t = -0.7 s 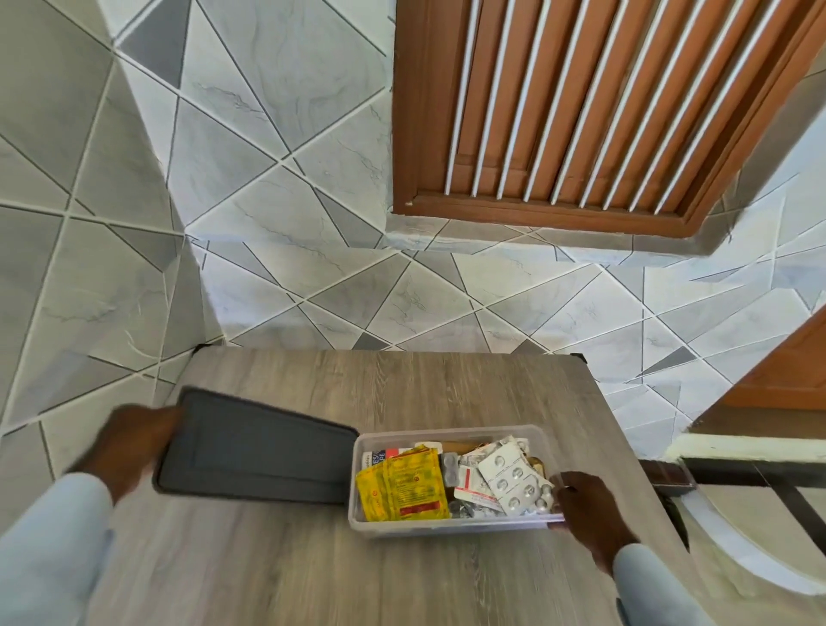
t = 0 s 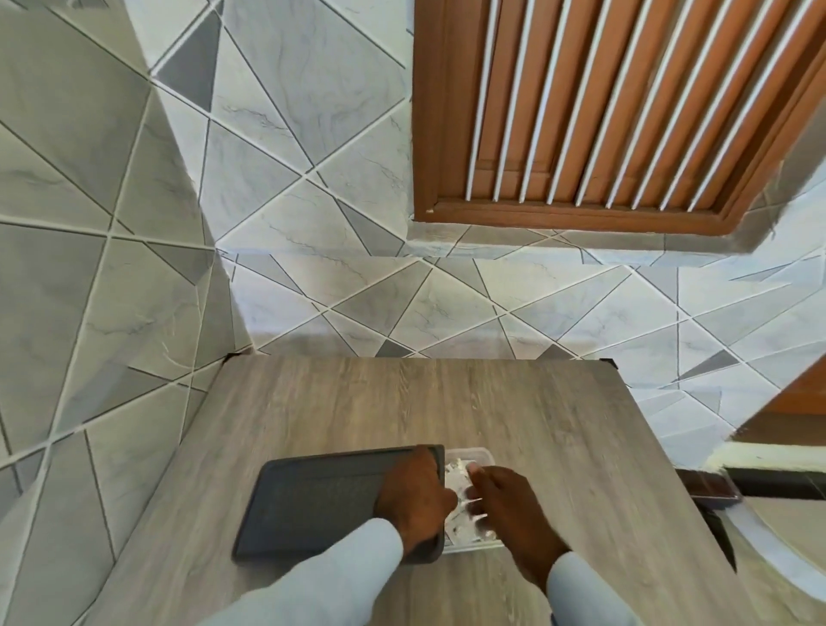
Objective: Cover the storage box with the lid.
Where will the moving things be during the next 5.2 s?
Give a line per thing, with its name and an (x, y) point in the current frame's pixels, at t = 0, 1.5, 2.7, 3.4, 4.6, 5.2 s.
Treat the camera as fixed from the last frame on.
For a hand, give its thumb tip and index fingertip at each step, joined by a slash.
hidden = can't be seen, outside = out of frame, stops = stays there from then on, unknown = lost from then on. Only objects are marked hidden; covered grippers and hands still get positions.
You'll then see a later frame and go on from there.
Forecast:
dark gray rectangular lid: (342, 505) (401, 501) (397, 504) (403, 500) (402, 484) (400, 484)
left hand: (452, 485)/(438, 478) (310, 468)/(312, 450) (452, 498)/(439, 462) (397, 485)/(378, 442) (331, 481)/(301, 461) (347, 551)/(335, 503)
right hand: (470, 467)/(463, 481) (493, 476)/(495, 464) (466, 473)/(471, 442) (457, 478)/(466, 446) (506, 481)/(496, 492) (416, 529)/(454, 504)

